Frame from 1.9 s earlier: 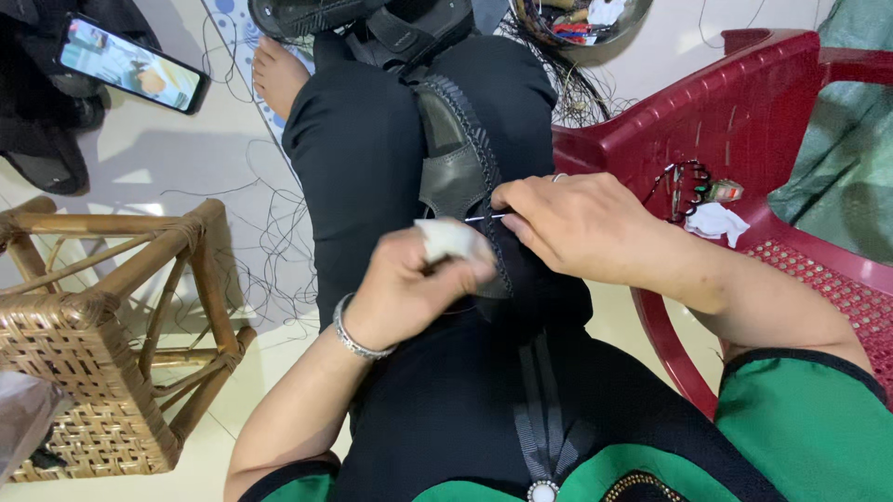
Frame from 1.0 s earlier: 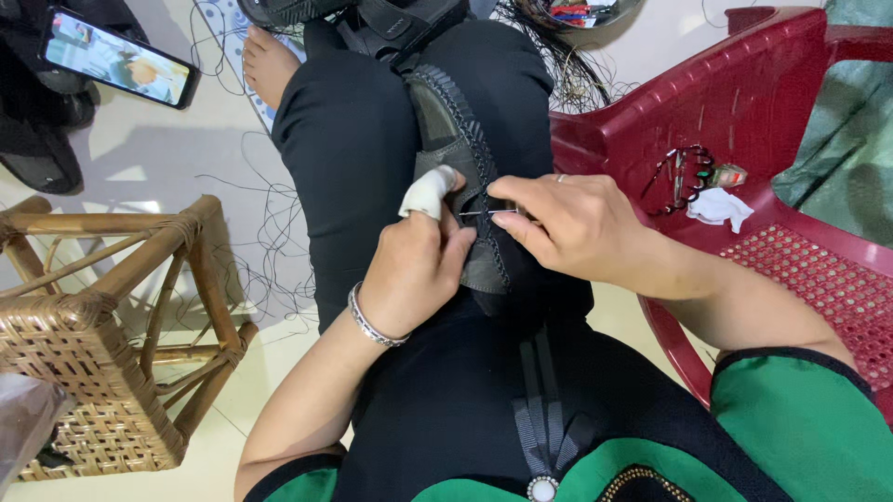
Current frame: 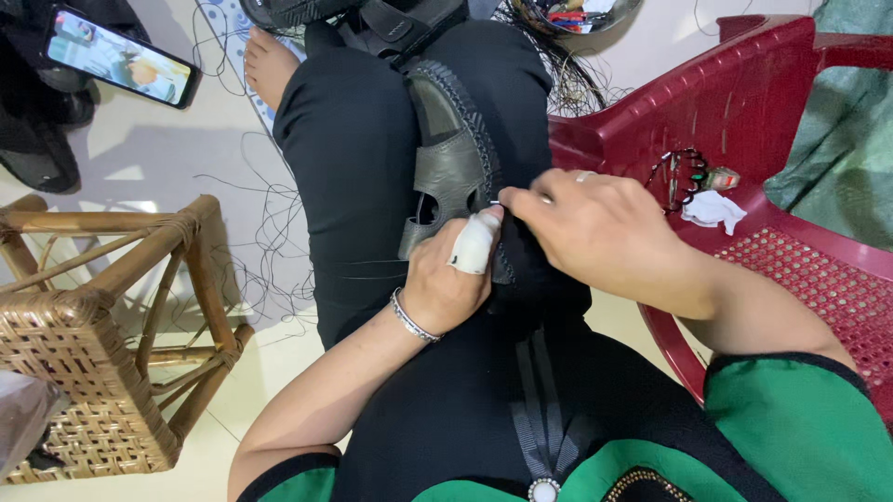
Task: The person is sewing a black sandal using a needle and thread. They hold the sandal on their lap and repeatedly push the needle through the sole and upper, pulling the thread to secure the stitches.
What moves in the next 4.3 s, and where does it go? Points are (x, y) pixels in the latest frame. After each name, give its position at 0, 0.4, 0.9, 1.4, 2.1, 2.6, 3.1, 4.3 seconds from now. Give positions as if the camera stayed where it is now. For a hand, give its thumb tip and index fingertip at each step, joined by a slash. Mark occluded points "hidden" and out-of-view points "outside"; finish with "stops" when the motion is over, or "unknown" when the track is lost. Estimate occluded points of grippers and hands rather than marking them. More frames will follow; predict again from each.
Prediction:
black sandal with cut-out upper: (456, 170) (462, 172) (462, 170) (462, 174) (449, 196) (438, 196) (436, 206) (436, 206)
sewing awl with hooked needle: (508, 202) (495, 208) (624, 183) (575, 180) (518, 262) (520, 259) hidden (513, 221)
black sewing thread: (377, 269) (458, 216) (526, 199) (523, 199) (498, 250) (467, 258) (523, 268) (351, 243)
left hand: (487, 239)/(496, 213) (461, 224)/(441, 186) (467, 221)/(448, 159) (459, 219)/(456, 171) (410, 229)/(385, 178) (438, 271)/(450, 227) (348, 267)/(380, 267) (152, 243)/(147, 261)
right hand: (528, 207)/(511, 204) (501, 206)/(509, 201) (629, 209)/(595, 167) (575, 174)/(567, 205) (522, 262)/(485, 255) (483, 246)/(475, 234) (807, 97)/(738, 85) (551, 238)/(516, 205)

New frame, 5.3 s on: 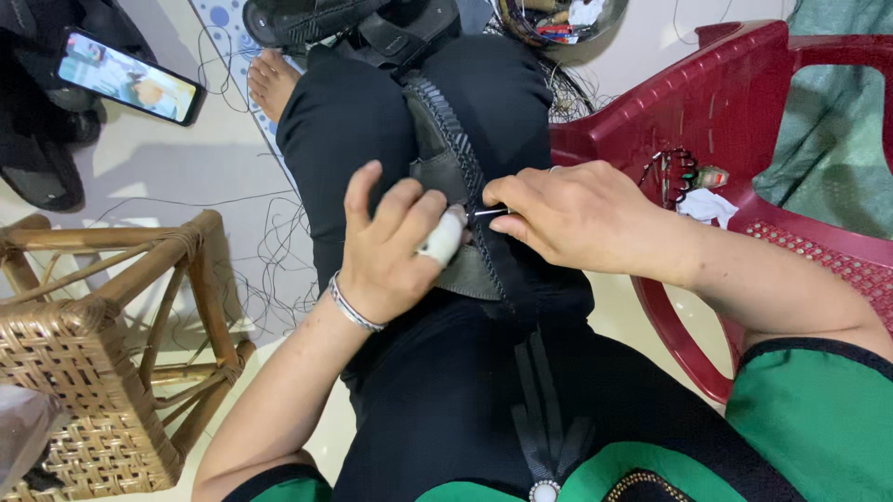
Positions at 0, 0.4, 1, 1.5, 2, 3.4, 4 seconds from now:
black sandal with cut-out upper: (456, 184) (451, 185) (449, 187) (458, 184) (459, 193) (446, 197) (457, 206)
sewing awl with hooked needle: (500, 212) (496, 210) (496, 210) (502, 202) (622, 197) (482, 249) (514, 243)
black sewing thread: (467, 219) (384, 235) (375, 241) (456, 215) (528, 206) (440, 244) (477, 236)
left hand: (477, 238)/(457, 207) (504, 285)/(476, 296) (471, 286)/(471, 262) (462, 229)/(440, 189) (453, 226)/(432, 187) (427, 244)/(405, 207) (427, 218)/(413, 214)
right hand: (496, 222)/(497, 194) (496, 222)/(497, 197) (495, 222)/(497, 197) (501, 212)/(492, 178) (620, 208)/(581, 146) (450, 242)/(457, 244) (484, 222)/(483, 241)

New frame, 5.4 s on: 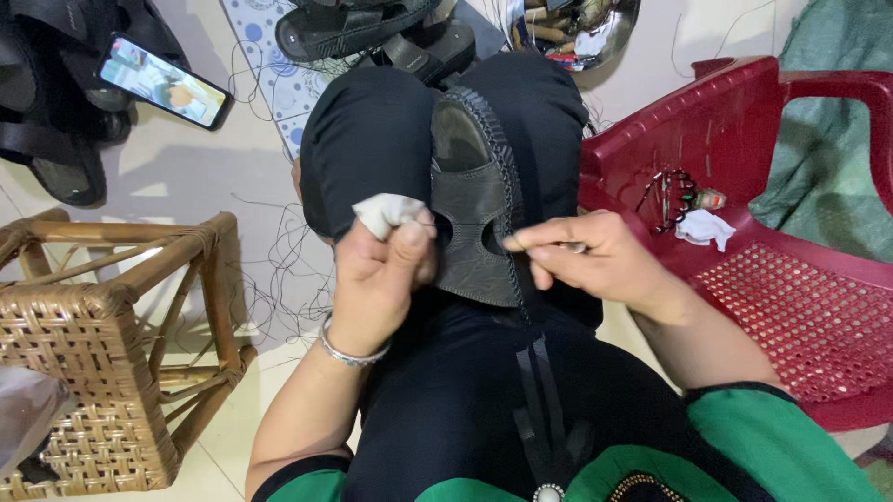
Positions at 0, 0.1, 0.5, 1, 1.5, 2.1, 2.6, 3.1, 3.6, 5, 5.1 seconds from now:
black sandal with cut-out upper: (474, 199) (471, 189) (454, 181) (455, 203) (455, 203) (464, 185) (451, 190) (468, 170) stops
sewing awl with hooked needle: (565, 247) (532, 251) (495, 240) (535, 237) (579, 233) (601, 202) (507, 197) (525, 178) (494, 188) (506, 187) (508, 186)
black sewing thread: (495, 244) (469, 236) (446, 226) (386, 277) (313, 203) (362, 216) (390, 223) (471, 195) (467, 194) (389, 239) (481, 194)
left hand: (422, 220)/(431, 225) (438, 222)/(451, 225) (409, 221)/(425, 224) (370, 291)/(356, 305) (42, 168)/(89, 158) (455, 251)/(444, 212) (313, 203)/(282, 189) (495, 235)/(460, 133) (489, 239)/(454, 133) (511, 245)/(499, 244) (501, 236)/(498, 229)
right hand: (528, 255)/(509, 249) (500, 243)/(485, 231) (462, 228)/(454, 224) (881, 85)/(871, 98) (535, 238)/(525, 241) (547, 212)/(530, 158) (538, 206)/(496, 184) (582, 186)/(505, 176) (504, 189)/(501, 178) (527, 193)/(513, 172) (524, 192)/(511, 173)

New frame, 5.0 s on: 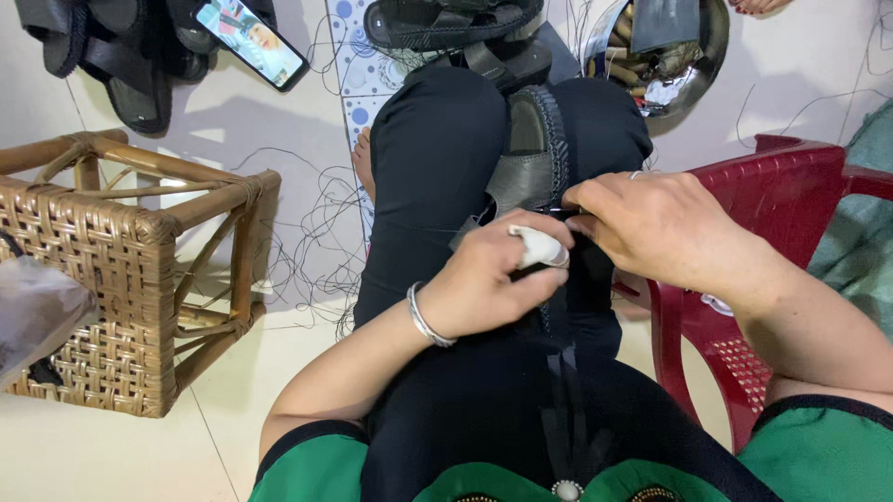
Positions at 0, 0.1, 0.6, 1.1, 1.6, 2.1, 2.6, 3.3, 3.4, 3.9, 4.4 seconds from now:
black sandal with cut-out upper: (530, 184) (534, 185) (529, 192) (529, 190) (533, 191) (530, 190) (530, 190) (537, 199) (538, 201) (542, 196) (533, 198)
sewing awl with hooked needle: (564, 211) (566, 210) (574, 192) (578, 199) (571, 210) (580, 186) (627, 213) (642, 222) (639, 210) (574, 258) (599, 260)
black sewing thread: (444, 233) (544, 212) (533, 211) (536, 211) (538, 213) (538, 209) (575, 210) (574, 210) (576, 211) (536, 239) (578, 227)
left hand: (561, 268)/(549, 264) (553, 257)/(551, 249) (524, 227)/(515, 178) (523, 233)/(510, 172) (525, 238)/(512, 164) (528, 229)/(512, 162) (529, 214)/(514, 154) (515, 202)/(513, 179) (507, 194)/(507, 178) (532, 229)/(516, 168) (442, 260)/(449, 272)
right hand: (582, 221)/(575, 198) (580, 220)/(573, 198) (575, 209)/(565, 203) (583, 205)/(568, 205) (582, 210)/(573, 200) (581, 205)/(575, 205) (669, 226)/(634, 192) (603, 214)/(593, 222) (608, 212)/(592, 227) (540, 242)/(535, 236) outside

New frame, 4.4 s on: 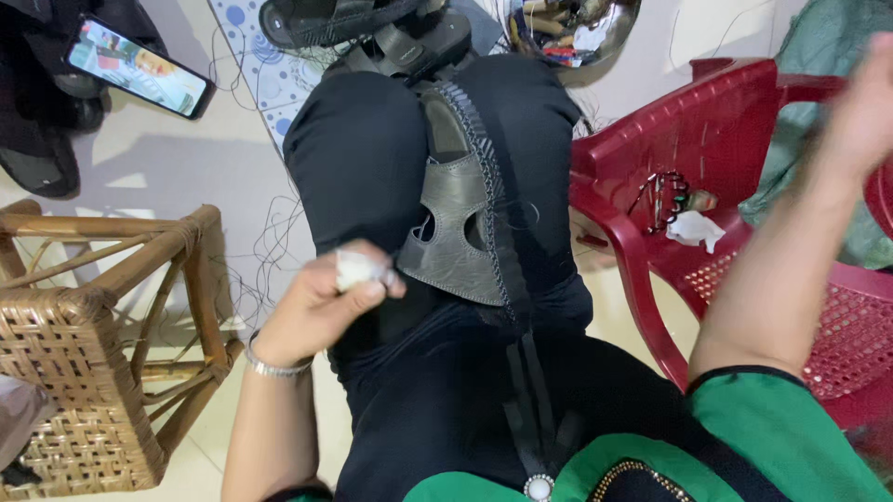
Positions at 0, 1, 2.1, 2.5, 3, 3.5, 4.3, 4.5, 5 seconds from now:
black sandal with cut-out upper: (460, 198) (461, 188) (467, 192) (465, 178) (465, 187) (476, 190) (485, 204) (471, 197) (466, 188)
sewing awl with hooked needle: (536, 252) (597, 253) (535, 182) (524, 177) (498, 183) (497, 195) (494, 196) (497, 198) (508, 181)
black sewing thread: (516, 213) (385, 234) hidden hidden hidden hidden hidden (480, 222) (471, 208)
left hand: (380, 286)/(392, 295) (482, 289)/(478, 241) (465, 188)/(430, 172) (467, 167)/(426, 181) (466, 168)/(433, 176) (482, 212)/(451, 213) (483, 244)/(475, 239) (480, 266)/(473, 253) (454, 217)/(450, 197)
right hand: (844, 37)/(859, 18) (538, 252)/(528, 232) (576, 226)/(508, 184) (566, 204)/(504, 175) (553, 174)/(527, 187) (506, 202)/(499, 183) (507, 205)/(500, 180) (509, 201)/(512, 184) (504, 199)/(516, 187)

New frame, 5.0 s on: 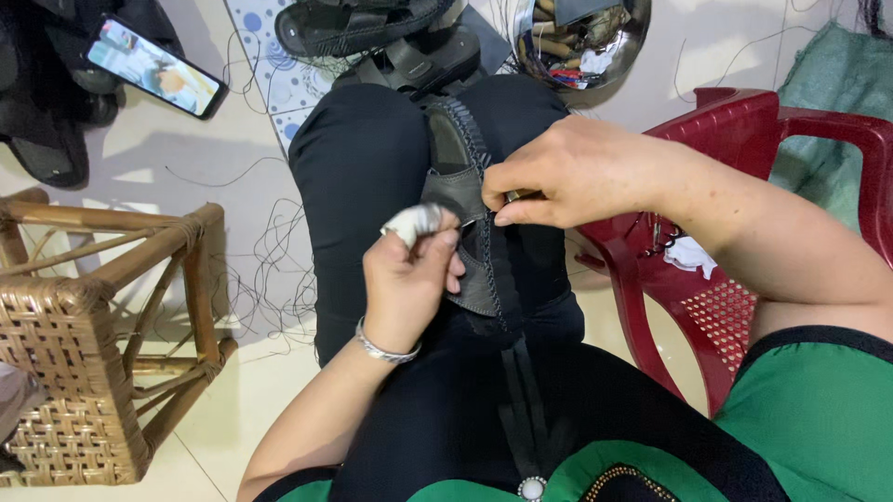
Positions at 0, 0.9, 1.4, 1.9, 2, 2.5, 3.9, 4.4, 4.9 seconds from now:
black sandal with cut-out upper: (463, 206) (467, 201) (461, 200) (463, 206) (459, 205) (460, 214) (476, 225) (456, 213) (456, 213)
sewing awl with hooked needle: (502, 204) (561, 193) (582, 162) (558, 205) (567, 200) (538, 245) (553, 226) (763, 148) (562, 264)
black sewing thread: (466, 226) (511, 208) (524, 191) (508, 220) (514, 221) (497, 235) (477, 240) (511, 220) (374, 249)
left hand: (450, 234)/(447, 214) (466, 235)/(448, 178) (498, 212)/(472, 188) (491, 243)/(450, 256) (487, 246)/(447, 262) (448, 257)/(438, 263) (430, 265)/(453, 233) (362, 276)/(390, 286) (327, 264)/(327, 292)
right hand: (498, 220)/(510, 210) (616, 203)/(549, 190) (555, 170)/(547, 187) (524, 205)/(524, 220) (534, 203)/(530, 217) (520, 221)/(505, 219) (574, 184)/(561, 185) (742, 120)/(756, 91) (523, 260)/(515, 270)

